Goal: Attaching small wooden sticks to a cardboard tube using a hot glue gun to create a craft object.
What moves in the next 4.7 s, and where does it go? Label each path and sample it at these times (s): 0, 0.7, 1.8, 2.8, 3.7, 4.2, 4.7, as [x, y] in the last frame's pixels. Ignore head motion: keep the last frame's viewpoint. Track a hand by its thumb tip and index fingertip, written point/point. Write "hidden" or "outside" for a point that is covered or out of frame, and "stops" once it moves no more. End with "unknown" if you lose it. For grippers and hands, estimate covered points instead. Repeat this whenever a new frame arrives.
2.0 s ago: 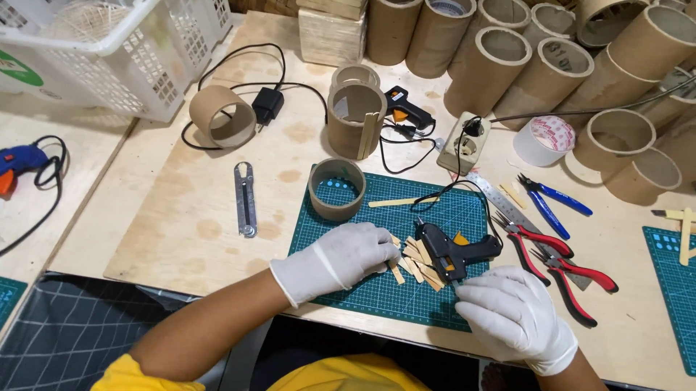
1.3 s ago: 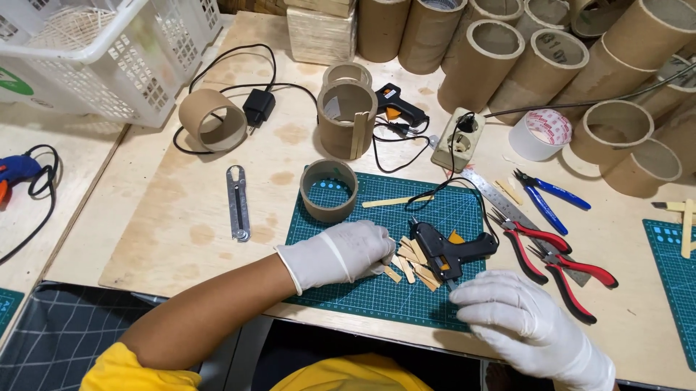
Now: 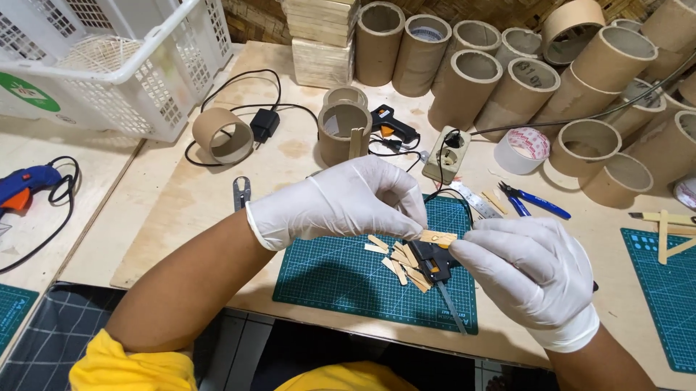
short cardboard tube: hidden [338, 196] [391, 188] [393, 192] [393, 193] [390, 194] [393, 200]
small wooden stick: [438, 237] [562, 98] [403, 203] [401, 215] [402, 217] [398, 217] [395, 217]
left hand: [422, 238]/[423, 232] [337, 222]/[347, 147] [374, 221]/[363, 181] [383, 228]/[381, 193] [389, 231]/[384, 196] [387, 230]/[389, 192] [382, 225]/[386, 196]
right hand: [467, 241]/[459, 238] [548, 146]/[552, 147] [413, 201]/[414, 202] [412, 210]/[414, 214] [415, 207]/[415, 213] [412, 207]/[412, 211] [412, 208]/[411, 210]

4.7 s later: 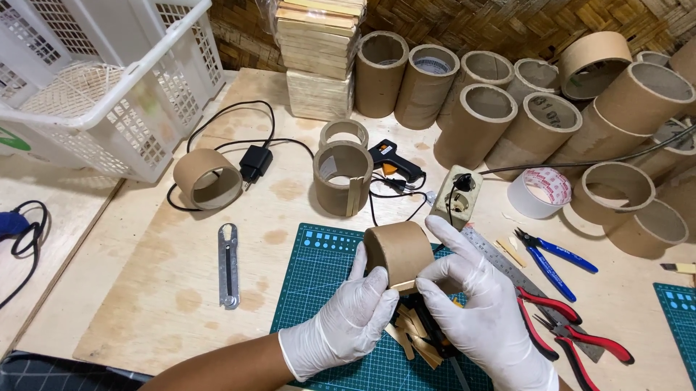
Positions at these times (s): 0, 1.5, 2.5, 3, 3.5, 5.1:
short cardboard tube: [399, 257] [404, 253] [400, 255] [395, 252] [323, 277] [328, 265]
black hot glue gun with glue stick: [435, 328] [435, 328] [435, 328] [435, 328] [456, 336] hidden
small wooden stick: [403, 286] [393, 272] [387, 277] [383, 274] hidden hidden
left hand: [387, 295]/[392, 260] [367, 268]/[381, 249] [376, 267]/[392, 247] [379, 276]/[384, 241] [337, 317]/[332, 303] [490, 271]/[496, 233]
right hand: [424, 285]/[423, 288] [408, 285]/[404, 266] [408, 291]/[401, 268] [456, 279]/[441, 254] [483, 335]/[453, 302] outside

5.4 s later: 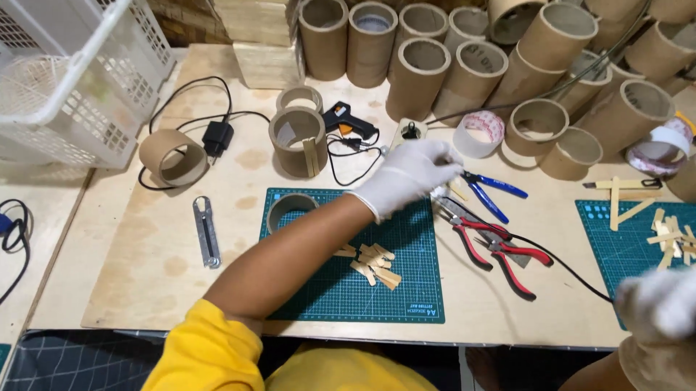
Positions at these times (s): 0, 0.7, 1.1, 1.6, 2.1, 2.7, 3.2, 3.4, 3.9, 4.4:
black hot glue gun with glue stick: hidden [651, 259] [617, 249] [549, 249] [503, 241] [448, 159] [451, 164] [447, 168] [458, 195] [454, 211]
small wooden stick: hidden hidden hidden hidden [377, 213] [403, 190] [407, 190] [407, 191] [382, 172] [384, 174]
left hand: [461, 169]/[457, 168] [385, 163]/[390, 158] [407, 176]/[408, 154] [336, 229]/[346, 232] [357, 215]/[360, 215] [398, 197]/[399, 182] [401, 197]/[403, 181] [403, 199]/[405, 183] [376, 178]/[375, 165] [377, 180]/[378, 167]
right hand: [672, 332]/[673, 324] [628, 273]/[633, 240] [596, 264]/[594, 237] [527, 252]/[514, 247] [493, 246]/[470, 240] [418, 179]/[420, 167] [419, 184]/[421, 182] [418, 187]/[417, 182] [449, 211]/[432, 197] [445, 227]/[436, 210]

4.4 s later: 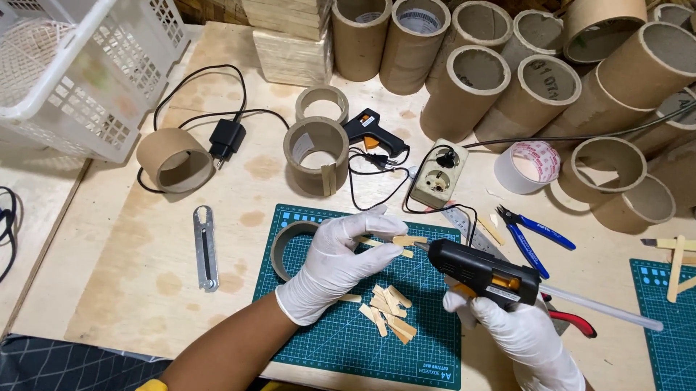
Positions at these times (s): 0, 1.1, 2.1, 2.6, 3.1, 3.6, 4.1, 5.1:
black hot glue gun with glue stick: [484, 274] [482, 274] [481, 272] [482, 277] [485, 278] [483, 281] [482, 281] [464, 296]
left hand: [399, 249]/[402, 228] [398, 254]/[401, 232] [399, 255]/[400, 234] [400, 254]/[400, 235] [400, 254]/[400, 236] [399, 255]/[400, 235] [399, 256]/[400, 236] [402, 259]/[398, 246]
right hand: [471, 295]/[462, 264] [472, 296]/[451, 268] [474, 296]/[450, 270] [473, 297]/[451, 269] [472, 295]/[458, 263] [474, 297]/[457, 262] [474, 297]/[458, 263] [448, 311]/[460, 280]

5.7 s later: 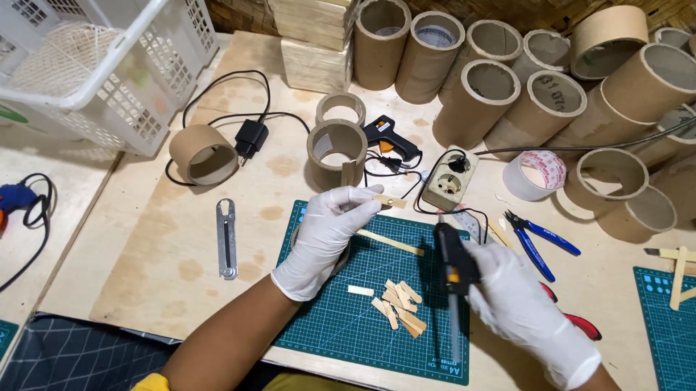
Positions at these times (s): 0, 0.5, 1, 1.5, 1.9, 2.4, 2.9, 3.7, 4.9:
short cardboard tube: [318, 252] [318, 252] [318, 252] [318, 252] [318, 252] [323, 242] [415, 249] [410, 242] [405, 238]
black hot glue gun with glue stick: [455, 261] [436, 275] [438, 284] stops
small wooden stick: hidden hidden hidden hidden hidden hidden [405, 244] [409, 258] [410, 260]
small wooden stick: [389, 201] [399, 218] [405, 223] [428, 243] [433, 264] [435, 283] [433, 252] [414, 249] [410, 252]
left hand: [380, 206]/[380, 195] [390, 218]/[391, 220] [396, 220]/[394, 225] [416, 243]/[414, 248] [417, 265]/[422, 265] [334, 291]/[330, 257] [412, 268]/[420, 238] [408, 270]/[417, 239] [409, 277]/[424, 226]
right hand: [465, 275]/[458, 264] [457, 295]/[448, 260] [463, 329]/[463, 273] [475, 264]/[471, 262] [450, 278]/[454, 274] [454, 285]/[457, 281] [447, 256]/[450, 257] [428, 249]/[431, 252] [426, 251]/[428, 252]

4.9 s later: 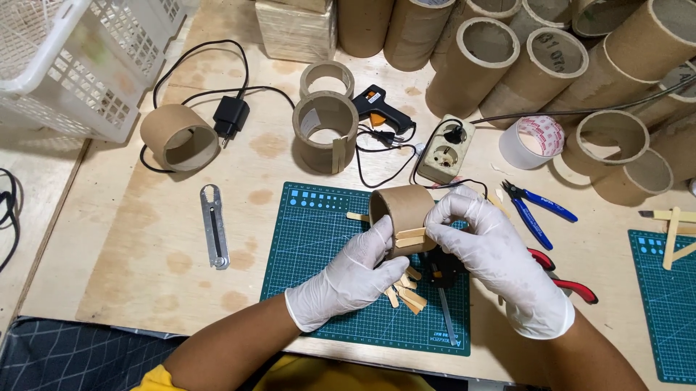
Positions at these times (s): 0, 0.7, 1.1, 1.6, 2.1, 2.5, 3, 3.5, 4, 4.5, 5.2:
short cardboard tube: [403, 219] [404, 222] [401, 220] [404, 224] [412, 234] [412, 235] [408, 231] [410, 217] [411, 216] [410, 216] [414, 220]
small wooden stick: [410, 242] [414, 247] [410, 246] [411, 248] [405, 256] [403, 260] [398, 255] [405, 243] stops
small wooden stick: [410, 234] [413, 238] [410, 237] [410, 239] [405, 245] [410, 250] [405, 246] [407, 234] stops
left hand: [410, 259]/[423, 206] [403, 244]/[420, 212] [400, 241]/[418, 207] [400, 241]/[423, 209] [408, 258]/[434, 220] [407, 263]/[432, 224] [406, 259]/[426, 222] [399, 247]/[418, 213] [400, 248]/[410, 215] [402, 240]/[419, 213] [402, 251]/[415, 211]
right hand: [427, 232]/[428, 233] [432, 233]/[428, 242] [435, 229]/[431, 241] [427, 235]/[428, 233] [438, 249]/[418, 238] [433, 261]/[419, 249] [430, 260]/[413, 247] [433, 239]/[419, 205] [415, 237]/[409, 204] [412, 237]/[407, 206] [425, 241]/[409, 209]

